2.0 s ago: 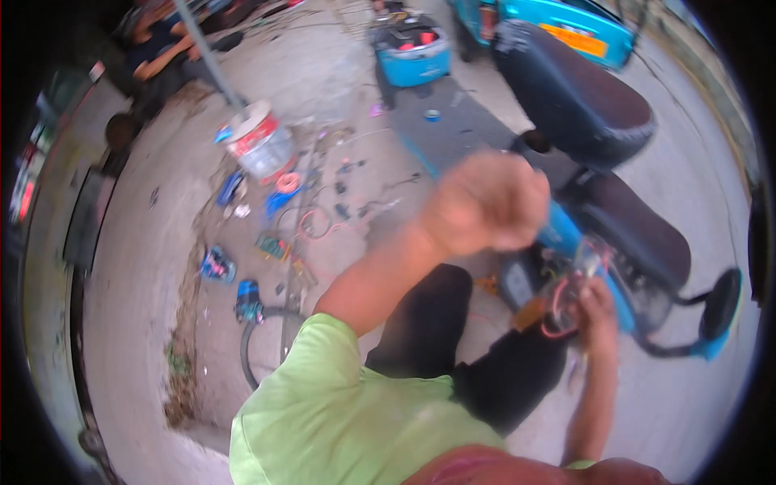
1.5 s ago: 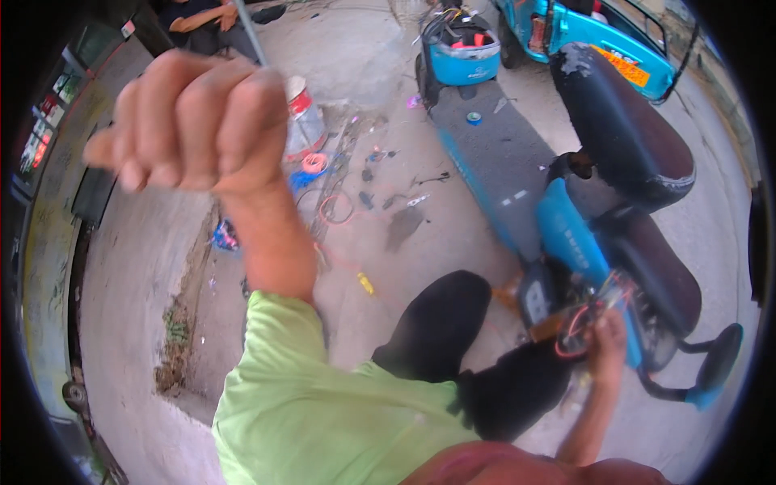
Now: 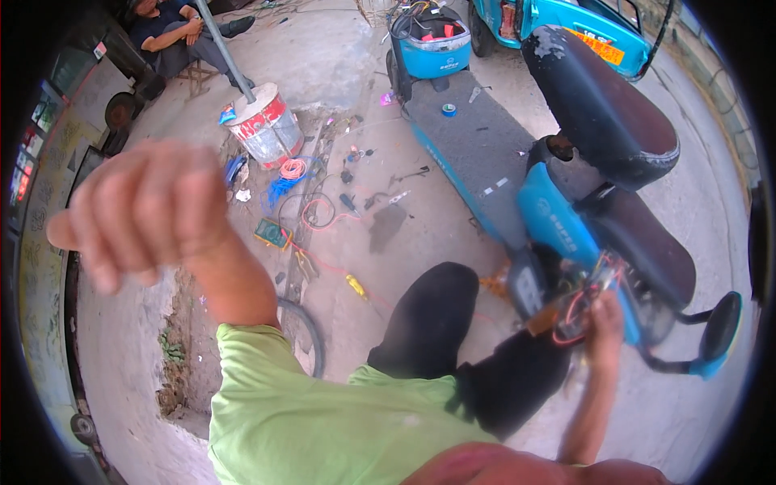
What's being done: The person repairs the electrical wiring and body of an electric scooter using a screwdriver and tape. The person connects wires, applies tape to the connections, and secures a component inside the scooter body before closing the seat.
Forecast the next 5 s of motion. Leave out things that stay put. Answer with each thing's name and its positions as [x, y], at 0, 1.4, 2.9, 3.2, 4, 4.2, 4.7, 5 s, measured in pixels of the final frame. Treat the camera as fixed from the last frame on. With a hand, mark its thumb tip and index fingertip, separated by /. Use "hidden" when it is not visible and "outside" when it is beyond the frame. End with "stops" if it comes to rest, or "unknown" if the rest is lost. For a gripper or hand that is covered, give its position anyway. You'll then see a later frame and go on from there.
left hand: [69, 233]/[123, 286] [583, 306]/[592, 292] [580, 365]/[584, 356] [563, 376]/[570, 367] [508, 332]/[508, 325] [494, 316]/[495, 311] [407, 252]/[407, 245] [392, 281]/[391, 284]
right hand: [593, 296]/[595, 296] [602, 300]/[597, 292] [591, 297]/[587, 298] [584, 292]/[578, 294] [580, 299]/[581, 299] [585, 300]/[582, 299] [584, 304]/[583, 303] [590, 305]/[585, 305]

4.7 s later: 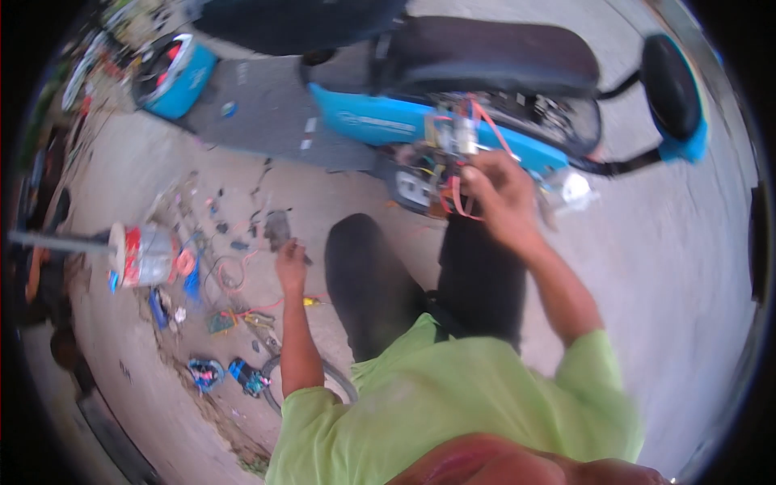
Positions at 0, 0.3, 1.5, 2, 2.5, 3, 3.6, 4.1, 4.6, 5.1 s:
small black folding knife: hidden [327, 283] outside outside outside outside outside outside outside hidden
left hand: [303, 246]/[298, 240] [320, 272]/[323, 274] outside unknown
right hand: [468, 171]/[467, 168] [474, 166]/[471, 170] outside outside outside outside outside outside outside outside

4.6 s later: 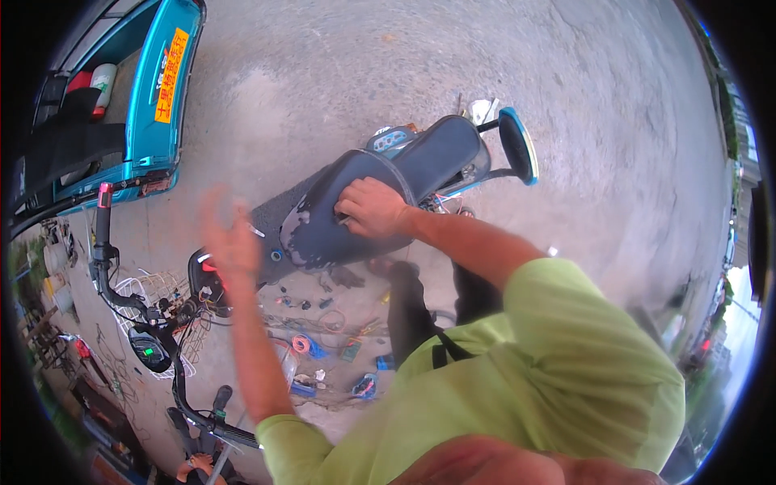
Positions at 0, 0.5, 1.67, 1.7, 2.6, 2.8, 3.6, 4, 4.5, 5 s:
small black folding knife: [343, 218] hidden [427, 115] [426, 116] hidden hidden [448, 117] [437, 115] [431, 129] [436, 139]
left hand: [234, 203]/[217, 189] [331, 209]/[321, 203] [334, 203]/[322, 199] [333, 204]/[322, 199] [309, 223]/[294, 225] [300, 222]/[282, 222] [461, 142]/[461, 139] [464, 144]/[462, 154] [470, 142]/[460, 163] [469, 150]/[466, 173]
right hand: [352, 224]/[342, 211] [349, 219]/[346, 212] [432, 121]/[435, 125] [432, 121]/[435, 124] [446, 119]/[439, 130] [446, 129]/[433, 132] [441, 133]/[436, 140] [438, 130]/[431, 138] [441, 136]/[429, 142] [447, 143]/[430, 150]

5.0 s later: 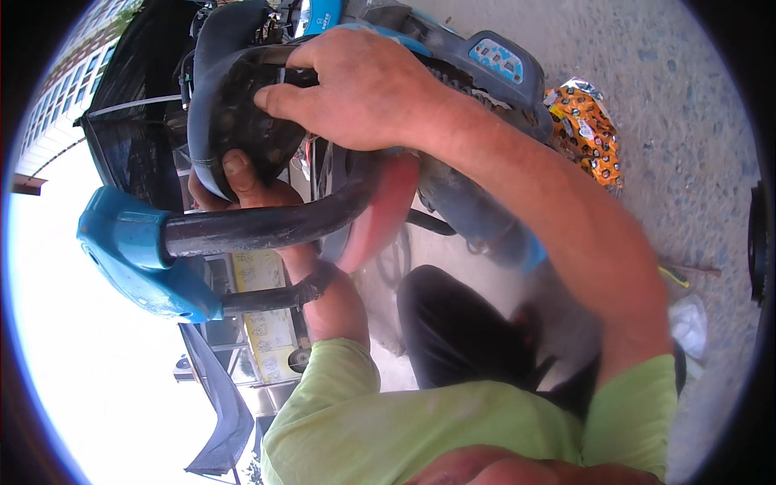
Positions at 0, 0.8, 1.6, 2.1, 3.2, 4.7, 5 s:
small black folding knife: [301, 76] hidden [706, 232] [720, 236] [669, 259] stops
black scooter passenger seat: [242, 115] [247, 111] [242, 111] [253, 104] hidden [327, 104] [327, 104]
left hand: [227, 155]/[193, 156] [236, 155]/[208, 159] [253, 150]/[215, 157] [272, 166]/[233, 166] [296, 192]/[254, 137] [431, 199]/[428, 201] [429, 194]/[424, 194]
right hand: [280, 103]/[304, 86] [324, 22]/[368, 7] [706, 238]/[710, 223] [717, 231]/[721, 221] [650, 142]/[651, 123] [662, 262]/[671, 262] [668, 267]/[677, 266]

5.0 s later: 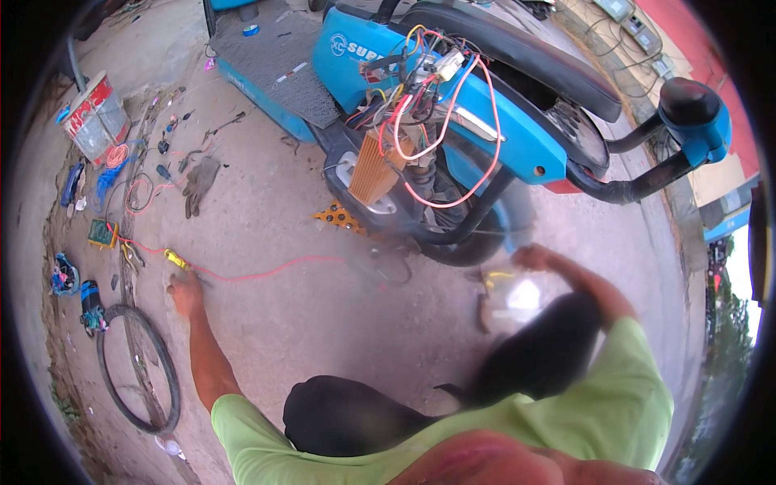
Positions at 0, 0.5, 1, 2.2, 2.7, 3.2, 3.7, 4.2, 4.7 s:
yellow-handled screwdriver: [178, 261] [201, 268] [447, 306] [536, 154] [534, 134] stops
black scooter passenger seat: [515, 56] [515, 56] [515, 56] [544, 19] [549, 28] [538, 30] [547, 38] [541, 33] [549, 38]
left hand: [187, 275]/[176, 277] [202, 294]/[202, 291] [415, 306]/[427, 296] [620, 77]/[605, 29] [634, 73]/[615, 35] [632, 61]/[610, 31] [636, 75]/[617, 42] [634, 70]/[609, 30] [638, 79]/[616, 39]
right hand: [513, 261]/[511, 262] [501, 265]/[497, 264] [476, 307]/[458, 313] [567, 166]/[534, 175] [565, 141]/[533, 152] [566, 137]/[531, 145] [564, 135]/[528, 141] [560, 136]/[532, 149] [563, 137]/[528, 141]

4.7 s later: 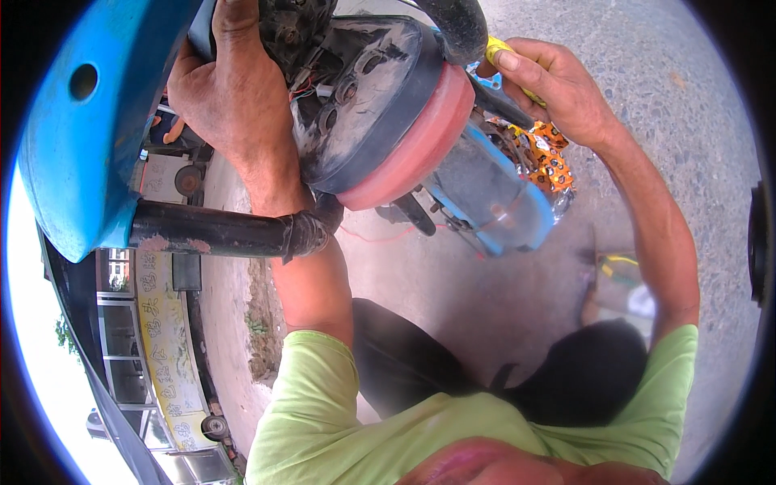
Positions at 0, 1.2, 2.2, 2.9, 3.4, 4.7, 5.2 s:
yellow-handled screwdriver: [502, 55] [514, 74] [519, 67] [523, 75] [525, 69] [517, 78] [522, 77]
black scooter passenger seat: [279, 30] [295, 20] [301, 21] [312, 13] [314, 12] [317, 7] [321, 4]
left hand: outside outside outside outside outside outside outside/[198, 10]
right hand: [494, 56]/[489, 81] [513, 46]/[490, 80] [523, 43]/[507, 38] [542, 42]/[495, 64] [540, 36]/[498, 62] [529, 42]/[496, 86] [531, 39]/[498, 87]

